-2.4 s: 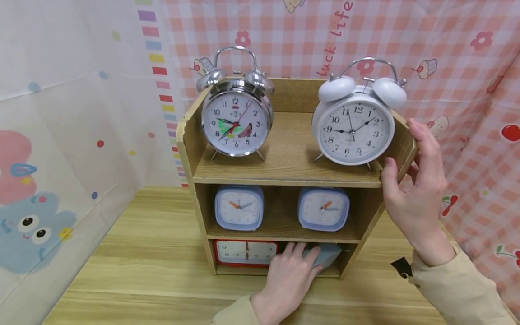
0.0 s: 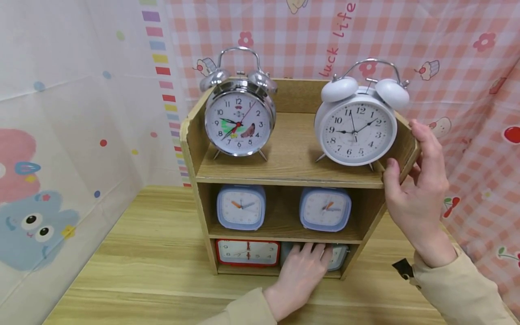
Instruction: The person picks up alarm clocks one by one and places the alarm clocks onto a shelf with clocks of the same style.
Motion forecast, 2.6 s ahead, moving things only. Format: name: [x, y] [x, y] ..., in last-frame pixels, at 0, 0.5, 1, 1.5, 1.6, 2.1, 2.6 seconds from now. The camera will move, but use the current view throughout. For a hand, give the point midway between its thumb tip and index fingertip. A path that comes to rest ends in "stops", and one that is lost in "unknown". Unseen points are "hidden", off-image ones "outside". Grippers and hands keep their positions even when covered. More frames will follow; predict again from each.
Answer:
left hand: [320, 249] [320, 249] [318, 249] [317, 249] [317, 249] [328, 258] [310, 276]

